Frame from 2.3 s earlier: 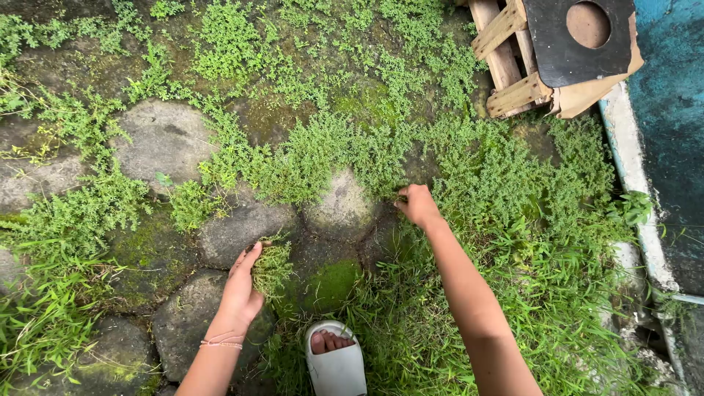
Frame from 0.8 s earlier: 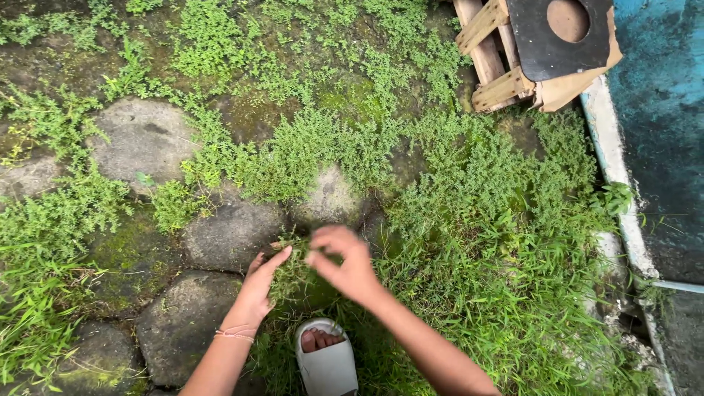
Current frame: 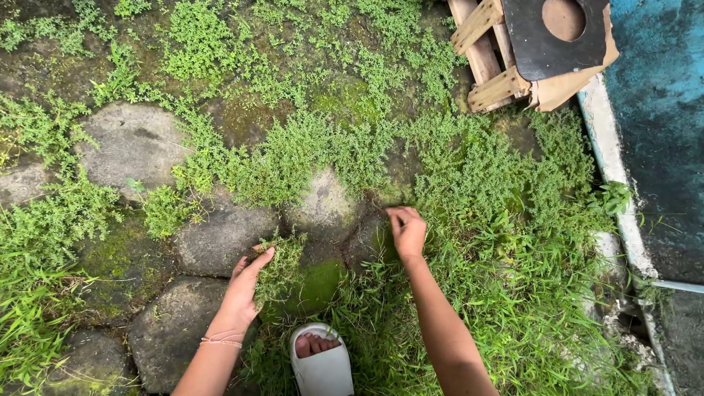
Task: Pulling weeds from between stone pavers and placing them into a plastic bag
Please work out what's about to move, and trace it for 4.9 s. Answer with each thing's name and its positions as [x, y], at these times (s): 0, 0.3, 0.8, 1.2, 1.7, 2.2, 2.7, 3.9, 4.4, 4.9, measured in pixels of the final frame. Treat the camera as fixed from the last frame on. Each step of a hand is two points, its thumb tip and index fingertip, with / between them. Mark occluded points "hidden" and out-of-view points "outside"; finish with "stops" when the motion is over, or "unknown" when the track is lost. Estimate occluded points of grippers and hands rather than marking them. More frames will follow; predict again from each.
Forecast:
bunch of green weeds: [279, 268] [279, 266] [277, 268] [275, 268] [274, 270] [281, 257] [192, 259] hidden hidden hidden
left hand: [260, 265]/[255, 263] [258, 263]/[252, 263] [255, 266]/[249, 264] [253, 264]/[247, 265] [254, 263]/[249, 265] [264, 238]/[252, 248] [178, 253]/[175, 241] outside outside outside
right hand: [391, 216]/[385, 213] [405, 213]/[403, 208] [401, 227]/[399, 213] [436, 232]/[442, 219] [470, 230]/[483, 218] [357, 197]/[359, 174] [182, 292]/[163, 272] [213, 258]/[203, 256] [192, 289]/[179, 286] [227, 287]/[212, 270]

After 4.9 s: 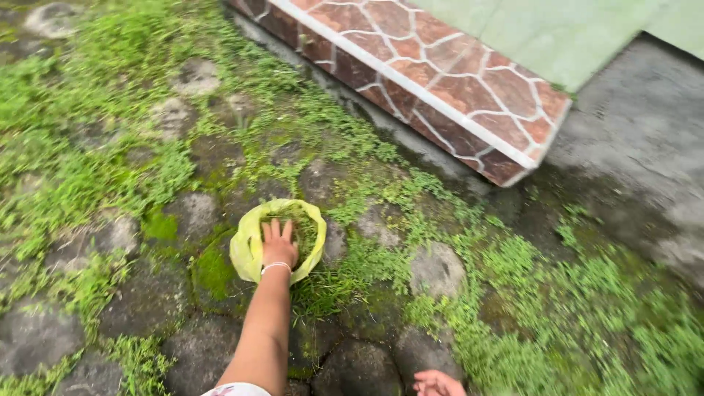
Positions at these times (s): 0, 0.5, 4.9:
left hand: [296, 241]/[289, 223] [300, 227]/[288, 208] outside
right hand: outside/[416, 375] [445, 320]/[442, 320] [494, 393]/[495, 384]

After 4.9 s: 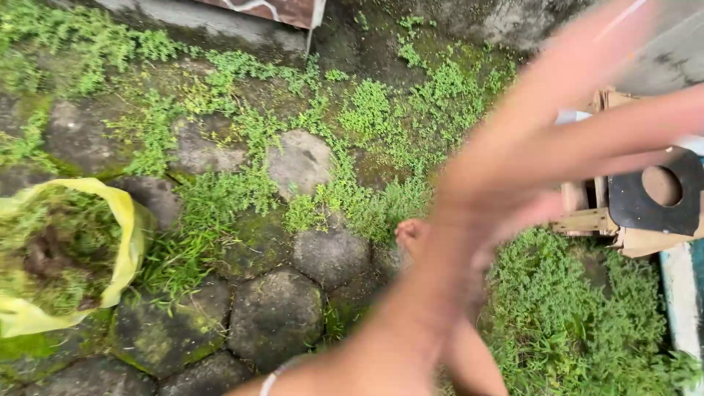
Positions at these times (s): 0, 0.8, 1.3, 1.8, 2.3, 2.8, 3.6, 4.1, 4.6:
small clump of green weeds: hidden [373, 221] [373, 221] [389, 215] [380, 228] [368, 222] [398, 223] [373, 226] [397, 217]
right hand: [393, 239]/[392, 230] [375, 237]/[381, 222] [379, 225]/[382, 215] [388, 218]/[389, 216] [362, 244]/[380, 215] [367, 233]/[369, 222] [384, 227]/[390, 225] [373, 243]/[373, 222] [385, 217]/[395, 216]

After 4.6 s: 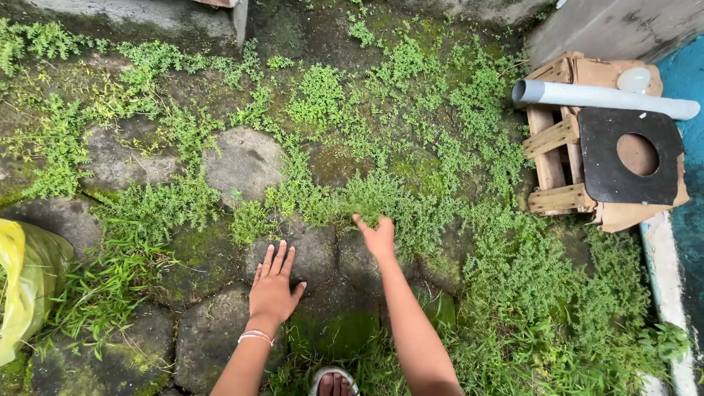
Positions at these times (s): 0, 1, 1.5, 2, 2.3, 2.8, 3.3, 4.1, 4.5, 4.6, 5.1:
small clump of green weeds: [365, 216] [357, 217] [352, 222] [355, 217] [359, 220] [349, 219] [354, 206] [348, 217] [345, 219] [345, 220] [357, 217]
right hand: [352, 217]/[364, 215] [346, 227]/[354, 222] [343, 229]/[349, 227] [346, 224]/[354, 225] [349, 223]/[355, 218] [342, 228]/[346, 218] [351, 226]/[356, 218] [340, 236]/[349, 227] [349, 234]/[347, 218] [351, 236]/[350, 218] [353, 234]/[356, 223]

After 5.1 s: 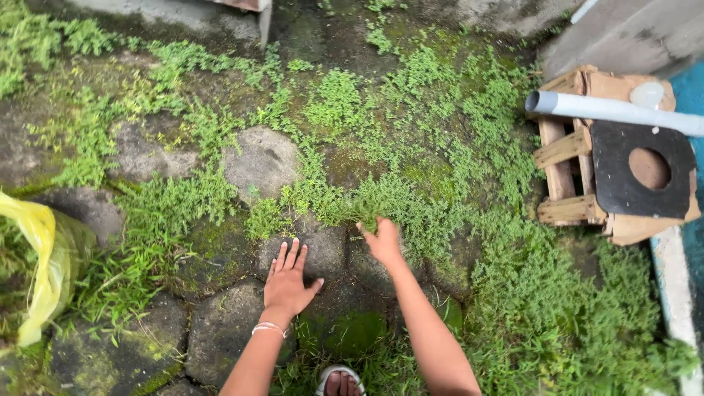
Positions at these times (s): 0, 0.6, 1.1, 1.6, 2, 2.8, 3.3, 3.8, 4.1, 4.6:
small clump of green weeds: [367, 218] [300, 265] [267, 226] [178, 200] [175, 210] [194, 251] [208, 235] [208, 220] [164, 219] [160, 223]
left hand: [324, 279]/[305, 250] [299, 245]/[304, 245] [244, 216]/[256, 210] [140, 204]/[161, 192] [146, 209]/[160, 197] [167, 247]/[174, 238] [181, 233]/[191, 220] [187, 201]/[207, 196] [132, 207]/[156, 198] [123, 210]/[148, 205]
right hand: [363, 235]/[366, 224] [298, 289]/[299, 271] [246, 195]/[244, 182] [257, 208]/[260, 209] [232, 244]/[235, 212] [264, 231]/[254, 229] [286, 212]/[284, 205] [225, 211]/[206, 199] [242, 224]/[238, 205] [264, 217]/[257, 217]

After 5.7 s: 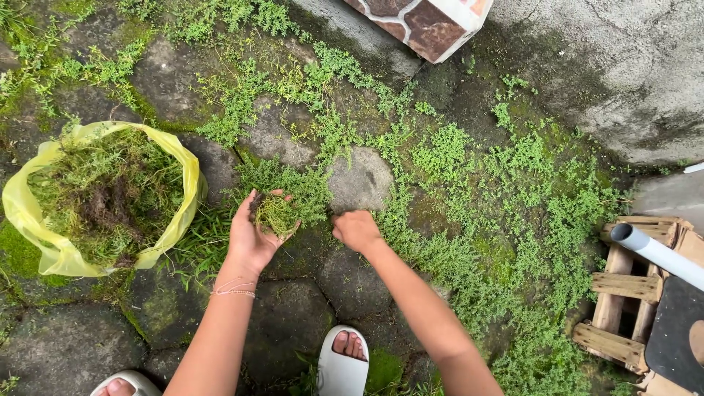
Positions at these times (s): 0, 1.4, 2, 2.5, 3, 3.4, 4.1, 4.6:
right hand: [336, 231]/[345, 235] [345, 234]/[347, 238] [348, 227]/[344, 226] [336, 244]/[343, 237] [355, 221]/[354, 228] [339, 250]/[345, 254] [328, 241]/[328, 241] [366, 252]/[379, 262]

